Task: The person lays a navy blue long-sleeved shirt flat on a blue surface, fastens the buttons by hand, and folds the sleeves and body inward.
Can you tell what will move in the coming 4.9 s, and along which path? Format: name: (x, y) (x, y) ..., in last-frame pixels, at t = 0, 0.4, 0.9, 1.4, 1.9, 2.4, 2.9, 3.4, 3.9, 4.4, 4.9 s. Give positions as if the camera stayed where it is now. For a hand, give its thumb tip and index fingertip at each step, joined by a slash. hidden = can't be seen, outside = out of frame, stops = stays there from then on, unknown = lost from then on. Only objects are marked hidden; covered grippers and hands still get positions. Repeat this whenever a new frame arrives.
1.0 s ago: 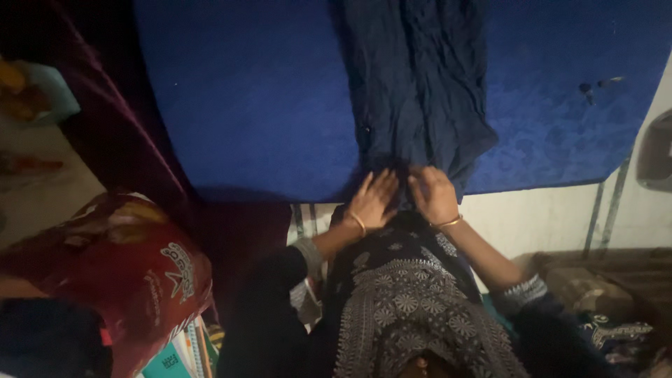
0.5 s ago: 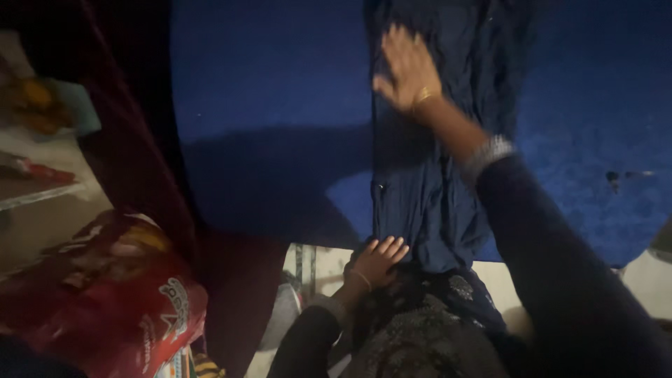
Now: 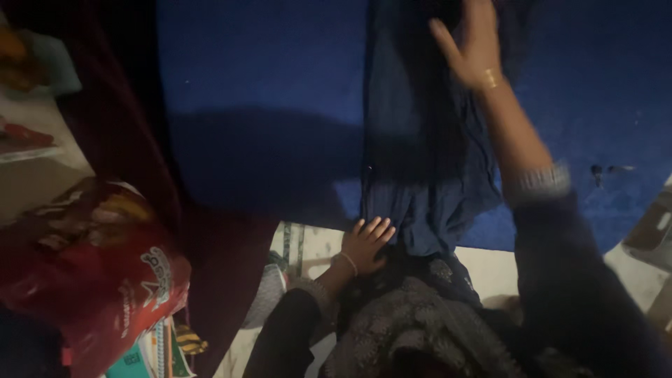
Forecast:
navy blue long-sleeved shirt: (433, 110) (441, 108) (435, 97) (428, 99) (421, 98) (416, 92) (429, 88) (417, 84) (439, 106) (424, 122) (425, 116)
left hand: (384, 259)/(391, 229) (439, 264)/(453, 240) (474, 133)/(456, 100) outside outside (463, 114)/(480, 74) outside outside (397, 105)/(420, 85) (426, 80)/(420, 41) (409, 105)/(409, 80)
right hand: (460, 58)/(481, 30) (489, 182)/(510, 178) (443, 214)/(444, 197) (425, 223)/(421, 205) (434, 232)/(438, 211) (409, 227)/(421, 202) (415, 215)/(425, 193) outside (499, 99)/(481, 82) (432, 68)/(449, 32) (448, 86)/(462, 60)

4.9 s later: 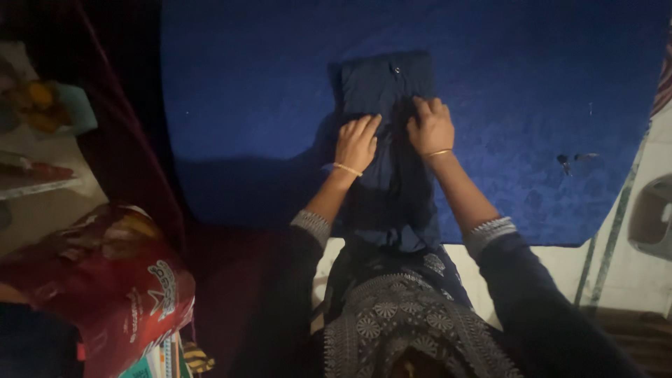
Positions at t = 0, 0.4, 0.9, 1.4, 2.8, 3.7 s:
navy blue long-sleeved shirt: (391, 147) (388, 144) (388, 101) (391, 142) (399, 212) (492, 161)
left hand: (375, 137)/(373, 114) (352, 106)/(341, 101) (350, 59)/(345, 45) (354, 142)/(358, 126) (374, 221)/(345, 198) (445, 160)/(459, 150)
right hand: (409, 118)/(420, 95) (435, 82)/(451, 67) (428, 48)/(432, 24) (435, 147)/(427, 123) (425, 220)/(449, 196) (525, 172)/(530, 157)

